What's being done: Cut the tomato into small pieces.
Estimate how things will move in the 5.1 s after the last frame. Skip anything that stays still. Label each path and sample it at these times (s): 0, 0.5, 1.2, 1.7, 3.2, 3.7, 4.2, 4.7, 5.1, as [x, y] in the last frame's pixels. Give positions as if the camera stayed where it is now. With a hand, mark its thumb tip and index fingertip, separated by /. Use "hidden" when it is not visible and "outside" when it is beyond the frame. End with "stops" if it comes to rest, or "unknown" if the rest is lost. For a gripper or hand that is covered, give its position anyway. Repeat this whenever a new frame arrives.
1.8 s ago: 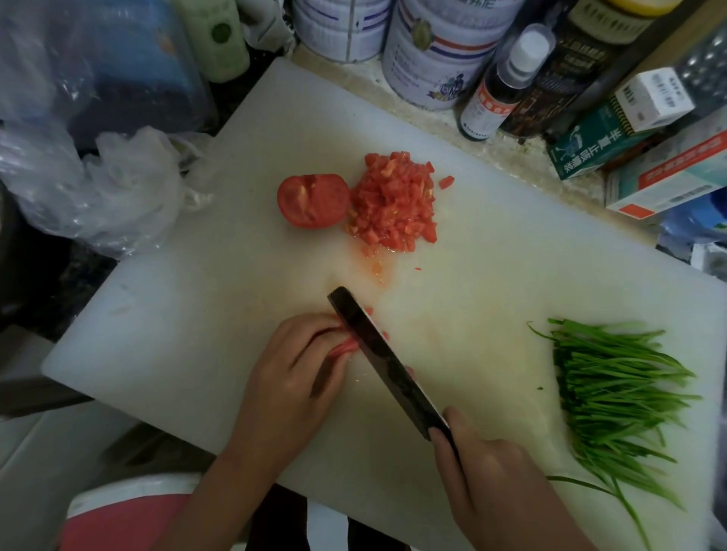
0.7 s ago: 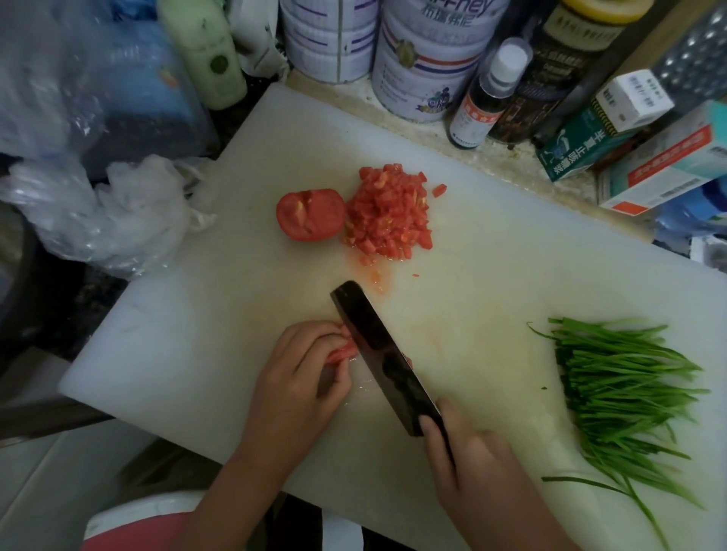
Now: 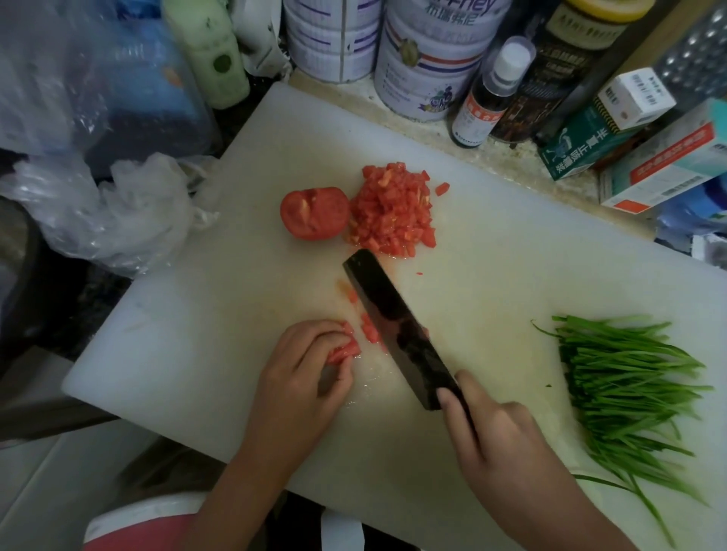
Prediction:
black kitchen knife: [403, 335] [389, 371] [376, 367] [378, 364] [340, 342] [390, 372] [367, 364] [396, 390] [359, 367]
thin tomato strips: [344, 348] [338, 349] [338, 353] [335, 355] [321, 354] [320, 347] [322, 350] [322, 347] [315, 352]
left hand: [344, 357]/[345, 340] [341, 361]/[331, 337] [340, 355]/[338, 344] [338, 353]/[334, 348] [322, 357]/[318, 346] [322, 354]/[320, 344] [324, 357]/[324, 343] [321, 351]/[322, 340] [316, 355]/[312, 344]
right hand: [439, 396]/[440, 387] [428, 429]/[430, 422] [424, 440]/[436, 395] [401, 421]/[412, 424] [371, 390]/[377, 381] [415, 429]/[429, 437] [399, 407]/[412, 431] [439, 445]/[437, 473] [389, 430]/[400, 431]

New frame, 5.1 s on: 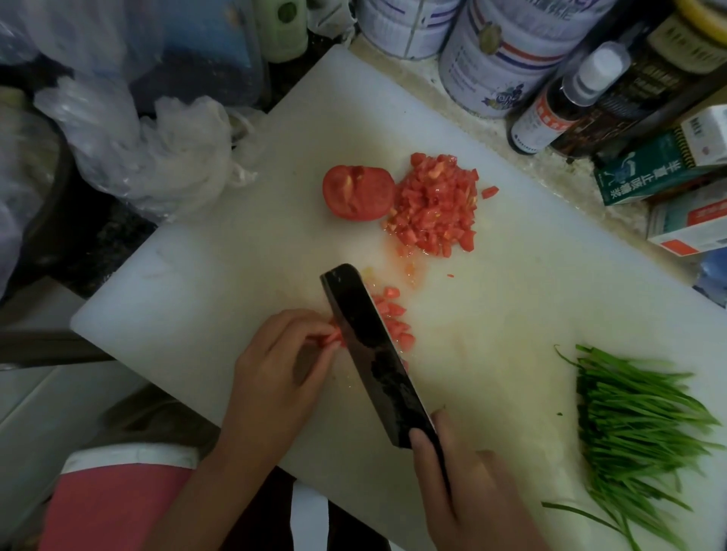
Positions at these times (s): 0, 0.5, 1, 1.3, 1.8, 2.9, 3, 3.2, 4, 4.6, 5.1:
black kitchen knife: [379, 361] [348, 316] [410, 357] [373, 365] [346, 335] [376, 373] [371, 376] [364, 377] [357, 373] [320, 389] [391, 339]
thin tomato strips: [333, 336] [332, 329] [327, 321] [323, 328] [322, 336] [327, 356] [325, 356] [323, 357] [374, 320] [374, 320] [403, 301]
left hand: [335, 340]/[331, 327] [335, 337]/[332, 334] [324, 330]/[327, 311] [316, 329]/[318, 320] [312, 333]/[312, 328] [330, 366]/[325, 341] [327, 364]/[323, 341] [320, 365]/[317, 347] [312, 332]/[315, 331] [248, 300]/[259, 284] [260, 299]/[278, 282]
right hand: [404, 433]/[409, 433] [367, 395]/[382, 399] [434, 446]/[424, 447] [399, 425]/[397, 429] [368, 390]/[375, 374] [402, 491]/[398, 455] [385, 459]/[388, 457] [386, 455]/[383, 457] [395, 454]/[397, 416] [347, 455]/[355, 422] [428, 392]/[428, 397]

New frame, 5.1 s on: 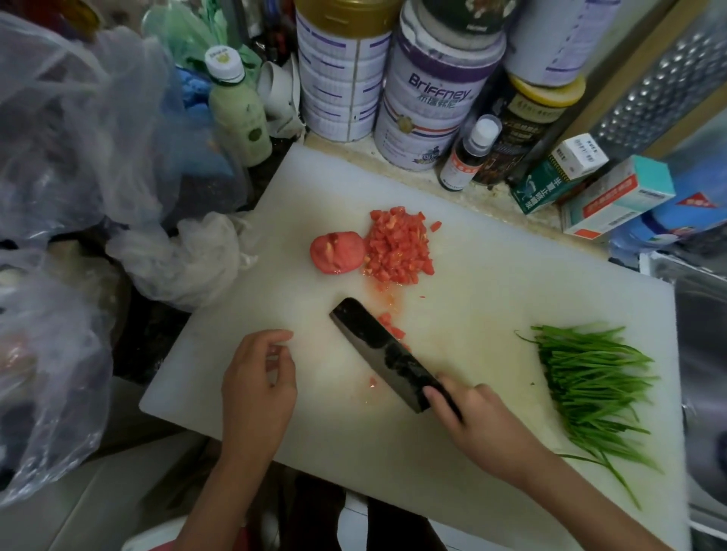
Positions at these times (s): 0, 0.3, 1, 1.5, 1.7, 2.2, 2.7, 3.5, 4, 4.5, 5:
black kitchen knife: [389, 357] [415, 327] [426, 353] [435, 328] [441, 290] [470, 270] [433, 283] [404, 349] [389, 377] [358, 342] [358, 336]
tomato half: [337, 252] [337, 252] [337, 252] [337, 252] [337, 252] [340, 252] [339, 256] [349, 347] [352, 350] [349, 350] [328, 351]
left hand: [283, 351]/[294, 335] [319, 334]/[330, 317] [306, 347]/[310, 328] [302, 368]/[308, 349] [302, 366]/[310, 350] [354, 284]/[322, 241] [354, 274]/[332, 249] [366, 377]/[341, 319] [368, 370]/[342, 330] [357, 369]/[335, 334] [346, 364]/[322, 336]
right hand: [425, 389]/[427, 394] [459, 341]/[463, 350] [476, 349]/[468, 353] [481, 326]/[473, 332] [489, 295]/[483, 306] [516, 301]/[521, 315] [465, 322]/[477, 339] [439, 416]/[433, 411] [423, 415]/[433, 430] [391, 422]/[397, 396] [386, 390]/[391, 390]

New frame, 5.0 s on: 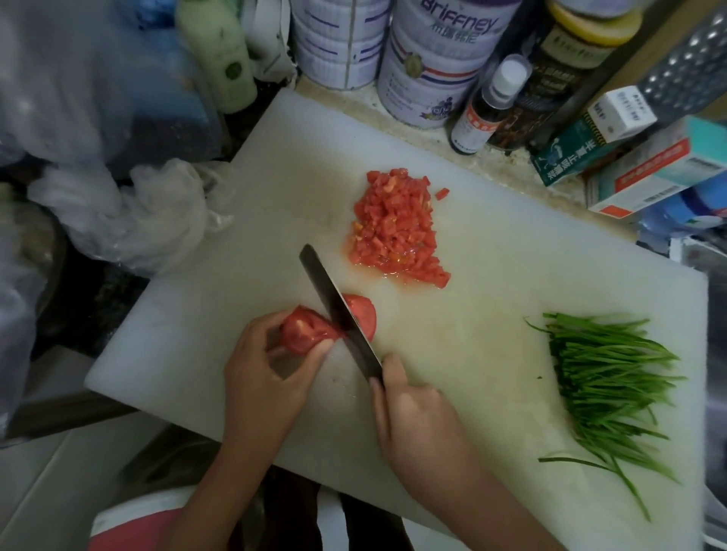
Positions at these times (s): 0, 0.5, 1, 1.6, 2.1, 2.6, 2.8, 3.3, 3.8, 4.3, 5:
black kitchen knife: [343, 315] [403, 339] [445, 333] [430, 365] [421, 358] [386, 322] [409, 352] [404, 335] [382, 321] [361, 293] [380, 284]
tomato half: [307, 331] [278, 311] [275, 301] stops
tomato wedge: [360, 316] [360, 316] [372, 318] [384, 341] [377, 332] [373, 333] [371, 332] [370, 337] stops
left hand: [328, 346]/[300, 312] [297, 333]/[267, 290] [378, 342]/[350, 291] [391, 363]/[362, 311] [385, 355]/[362, 310] [381, 354]/[355, 316] [382, 354]/[357, 315] [357, 340]/[355, 309] [344, 339]/[348, 312] [343, 340]/[349, 317] [342, 338]/[346, 322]
right hand: [371, 378]/[378, 378] [469, 435]/[446, 387] [471, 400]/[480, 397] [472, 421]/[463, 427] [455, 404]/[451, 418] [411, 388]/[416, 389] [434, 404]/[441, 398] [453, 408]/[444, 390] [411, 380]/[420, 390] [389, 347]/[389, 326] [396, 335]/[406, 342]

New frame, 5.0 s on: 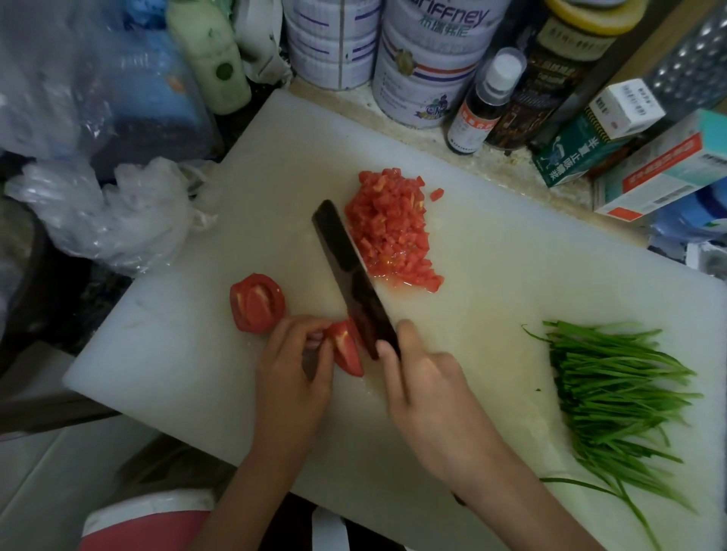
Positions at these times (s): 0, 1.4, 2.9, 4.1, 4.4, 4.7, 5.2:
black kitchen knife: [358, 284] [340, 312] [430, 321] [431, 323] [446, 322] [436, 327] [422, 330]
tomato wedge: [349, 344] [351, 336] [356, 332] [367, 319] [371, 331] [370, 331] [363, 326]
left hand: [325, 341]/[330, 325] [320, 339]/[324, 333] [350, 337]/[331, 316] [384, 310]/[342, 276] [381, 326]/[366, 293] [386, 344]/[360, 297] [349, 338]/[343, 337]
right hand: [372, 338]/[384, 345] [361, 412]/[370, 367] [458, 379]/[467, 396] [462, 373]/[458, 377] [493, 379]/[474, 381] [487, 389]/[467, 390] [459, 395]/[456, 397]

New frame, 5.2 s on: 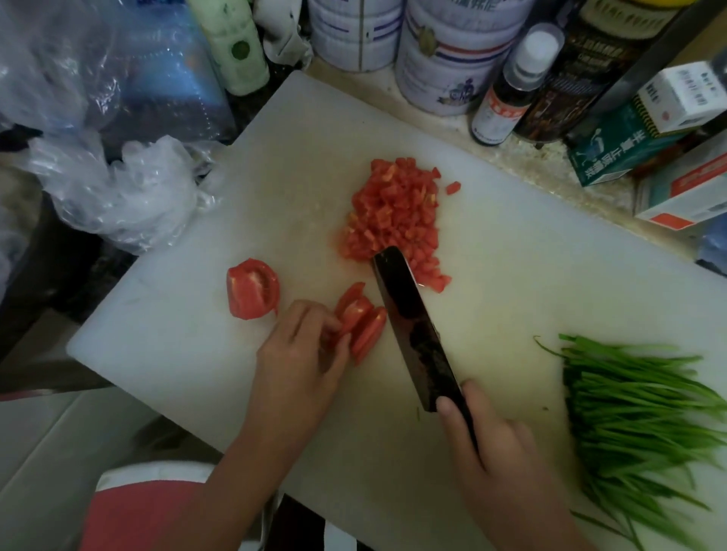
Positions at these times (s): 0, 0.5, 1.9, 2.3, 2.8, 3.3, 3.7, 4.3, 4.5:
black kitchen knife: [417, 334] [408, 336] [415, 344] [405, 359] [398, 362] [386, 362] [349, 283] [392, 299] [381, 337]
tomato wedge: [359, 323] [365, 321] [373, 330] [358, 347] [360, 345] [367, 340] [363, 341] [362, 344] [355, 348]
left hand: [343, 334]/[336, 333] [391, 319]/[371, 286] [374, 346]/[367, 302] [358, 361]/[347, 322] [357, 358]/[346, 332] [357, 353]/[352, 337] [359, 351]/[355, 331] [356, 355]/[349, 334] [356, 357]/[347, 335]
right hand: [447, 409]/[447, 409] [420, 430]/[430, 410] [443, 432]/[448, 423] [445, 451]/[444, 433] [428, 447]/[438, 442] [419, 429]/[430, 456] [377, 343]/[381, 334] [418, 364]/[422, 374] [422, 429]/[418, 426]

